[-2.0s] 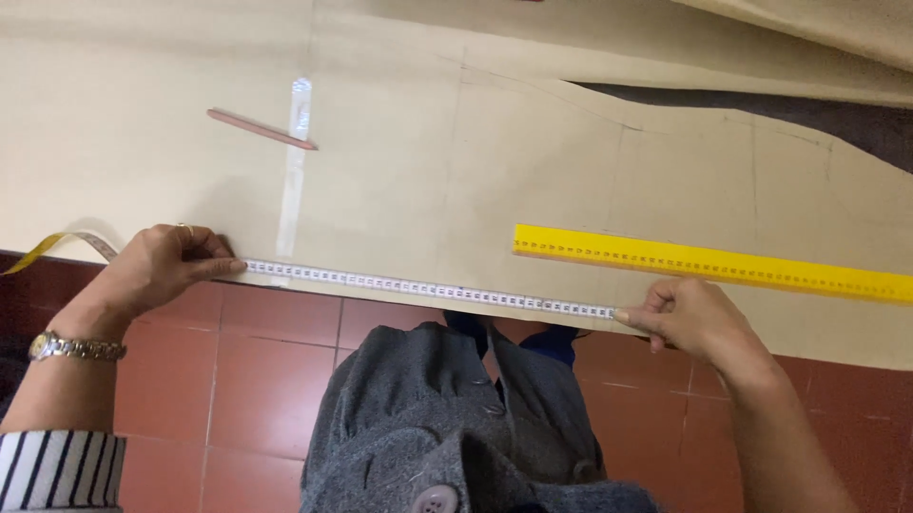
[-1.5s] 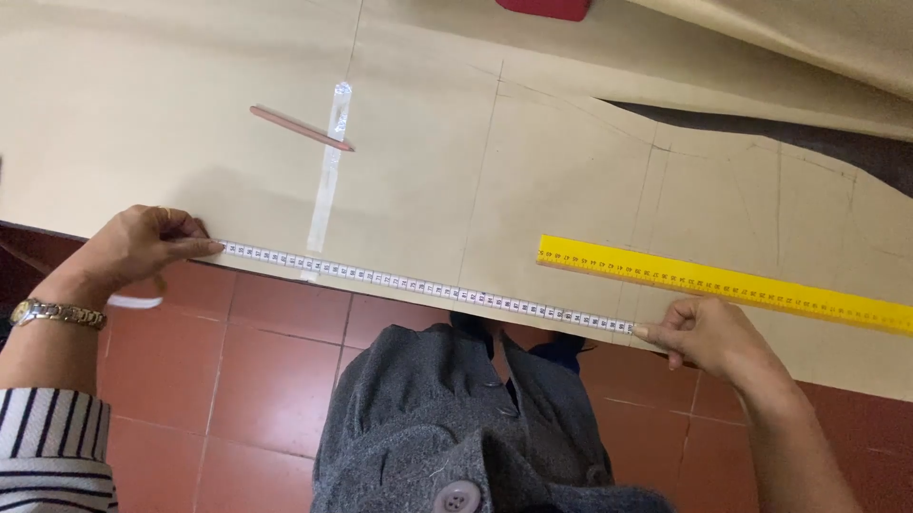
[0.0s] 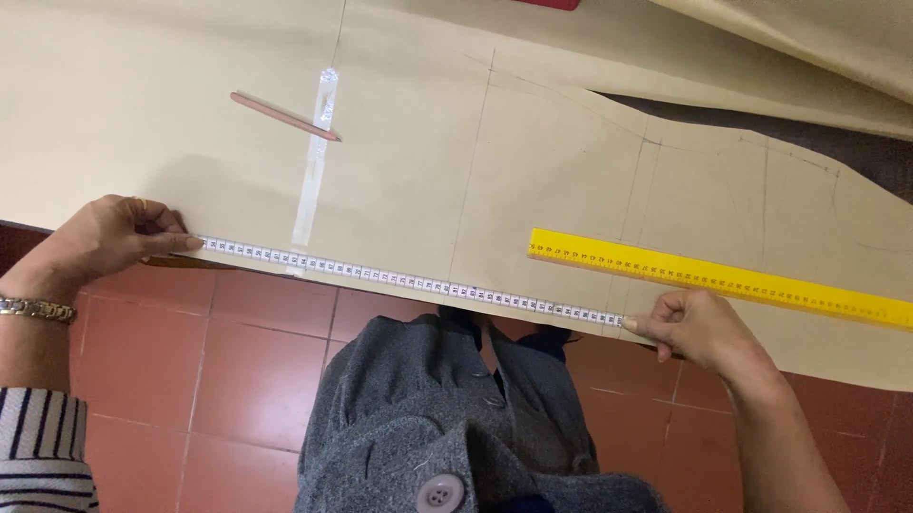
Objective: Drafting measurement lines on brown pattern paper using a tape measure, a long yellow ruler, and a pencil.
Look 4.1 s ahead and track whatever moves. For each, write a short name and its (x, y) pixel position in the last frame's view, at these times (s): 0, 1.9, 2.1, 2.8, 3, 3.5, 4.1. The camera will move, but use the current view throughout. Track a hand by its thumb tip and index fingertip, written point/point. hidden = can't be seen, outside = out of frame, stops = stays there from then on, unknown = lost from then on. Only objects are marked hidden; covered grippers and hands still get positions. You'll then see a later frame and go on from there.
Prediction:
white and yellow tape measure: (414, 282) (433, 276) (441, 275) (351, 265) (337, 265) (311, 262) (183, 241)
left hand: (198, 246)/(176, 257) (195, 238)/(169, 233) (198, 238)/(174, 234) (192, 239)/(181, 226) (193, 237)/(182, 225) (185, 234)/(174, 221) outside

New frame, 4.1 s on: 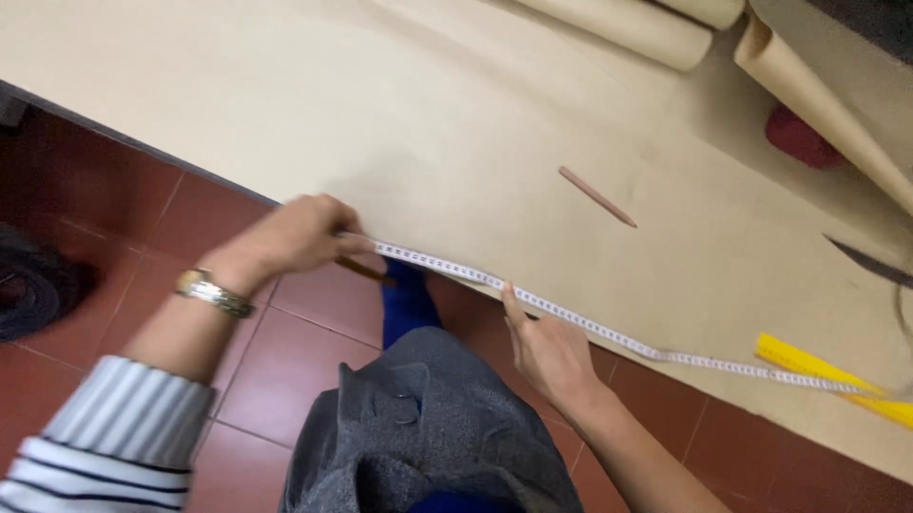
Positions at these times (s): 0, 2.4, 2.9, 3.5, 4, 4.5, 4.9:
white and yellow tape measure: (556, 309) (341, 222) (326, 209) (360, 229) (357, 224) (331, 209) (244, 169)
brown wooden pencil: (598, 197) (598, 197) (598, 197) (598, 197) (598, 197) (582, 162) outside
left hand: (372, 246)/(360, 248) (84, 108)/(70, 94) (89, 106)/(93, 107) (163, 129)/(74, 82) (160, 134)/(75, 88) (170, 137)/(76, 85) (176, 136)/(98, 100)

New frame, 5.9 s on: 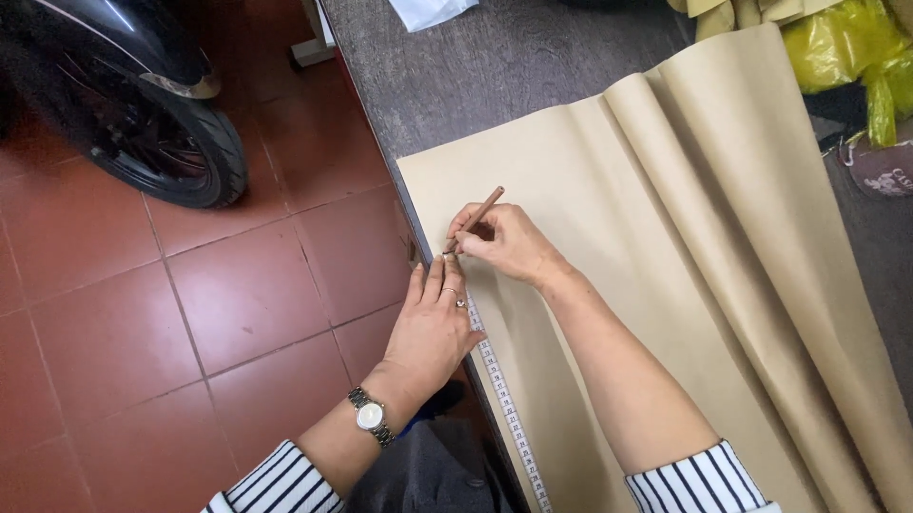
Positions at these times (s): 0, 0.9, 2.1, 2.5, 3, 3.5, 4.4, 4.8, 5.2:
white and yellow tape measure: (511, 416) (511, 425) outside outside outside outside (269, 274) outside outside
brown wooden pencil: (475, 218) (610, 252) outside outside outside outside (572, 384) (394, 98) outside
left hand: (484, 338)/(452, 308) (477, 344)/(452, 293) (468, 462)/(468, 449) outside outside (60, 294)/(71, 286) (3, 215)/outside outside outside
right hand: (457, 240)/(449, 239) (570, 260)/(561, 262) outside outside outside outside (503, 388)/(518, 379) (378, 157)/(377, 171) outside

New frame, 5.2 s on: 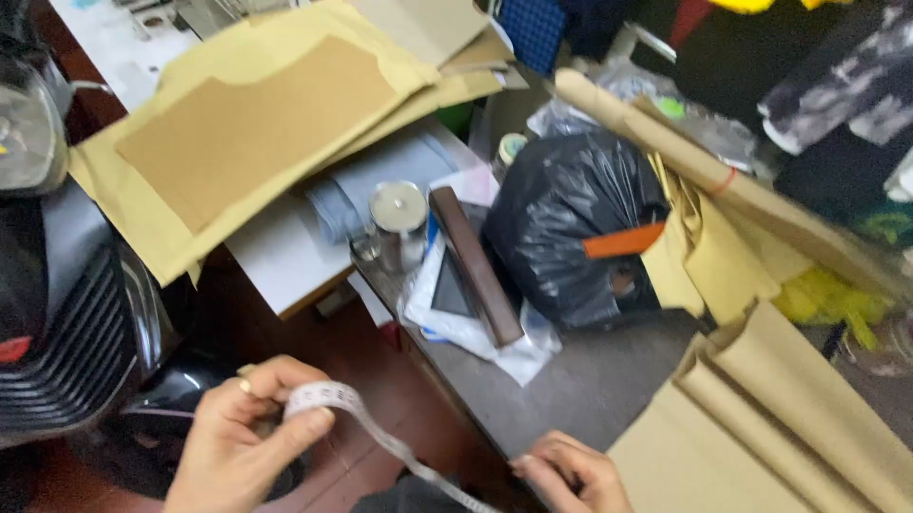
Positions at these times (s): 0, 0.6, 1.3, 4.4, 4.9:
white and yellow tape measure: (364, 420) (442, 341) (425, 184) hidden hidden
brown wooden pencil: (566, 475) (577, 369) (506, 118) outside outside
left hand: (332, 415)/(333, 400) (481, 338)/(484, 327) (426, 275)/(423, 287) (380, 287)/(371, 266) outside
right hand: (520, 460)/(516, 472) (525, 386)/(516, 342) (429, 150)/(426, 136) outside outside

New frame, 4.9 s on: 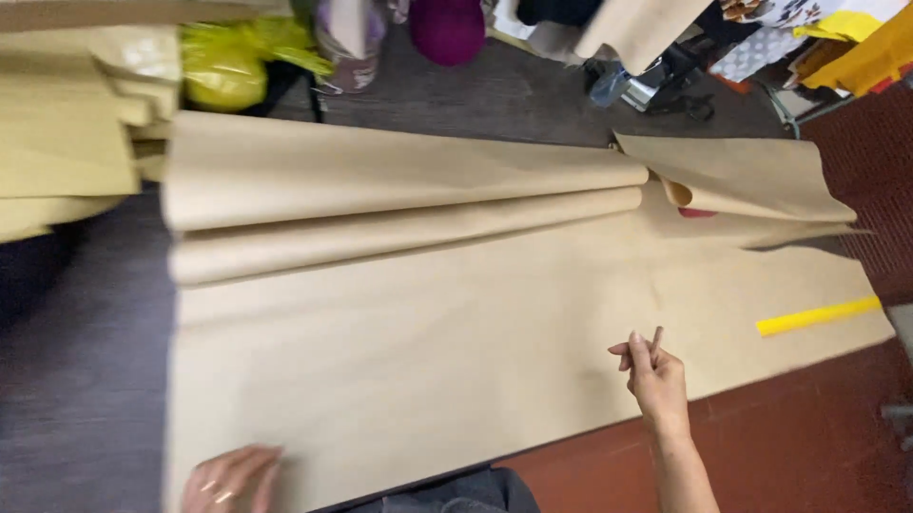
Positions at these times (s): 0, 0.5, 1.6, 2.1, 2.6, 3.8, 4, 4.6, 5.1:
brown wooden pencil: (655, 349) (831, 314) hidden hidden hidden outside outside (341, 409) (285, 428)
long yellow ruler: (819, 315) (819, 315) hidden hidden (650, 288) (477, 468) (458, 498) outside outside
left hand: (269, 469)/(272, 449) (490, 352)/(486, 315) (542, 433)/(524, 392) (526, 422)/(513, 399) (531, 417)/(516, 397) outside outside outside outside/(159, 500)
right hand: (634, 331)/(611, 358) (823, 300)/(808, 295) unknown

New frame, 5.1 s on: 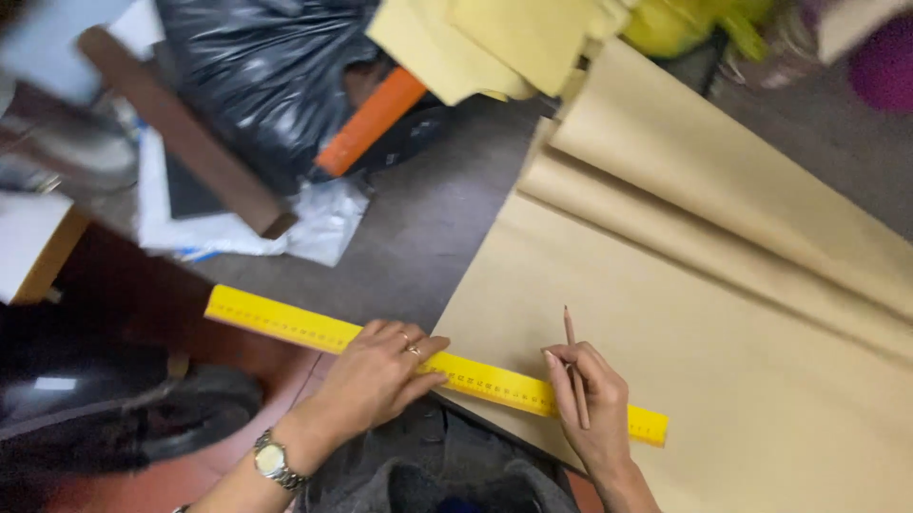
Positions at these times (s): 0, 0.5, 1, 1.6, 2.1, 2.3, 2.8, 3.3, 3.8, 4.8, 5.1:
brown wooden pencil: (575, 366) (557, 416) outside (553, 471) (545, 465) (544, 464) (544, 465) (543, 462) (541, 465) stops
long yellow ruler: (442, 368) (308, 310) (326, 289) (328, 299) (330, 299) (330, 299) (329, 300) (316, 297) (328, 301) (313, 297) (312, 299)
left hand: (445, 377)/(446, 341) (374, 364)/(395, 343) (339, 309)/(349, 292) (351, 320)/(348, 305) (350, 323)/(341, 306) (352, 322)/(340, 305) (353, 322)/(341, 305) (360, 325)/(351, 307) stops
right hand: (550, 359)/(547, 363) (533, 413)/(535, 405) (592, 508)/(587, 477) (550, 451)/(551, 440) (540, 441)/(538, 433) (540, 442)/(538, 433) (539, 442)/(537, 434) (545, 446)/(548, 420) (543, 449)/(539, 434) (535, 447)/(532, 441) (533, 446)/(531, 440)

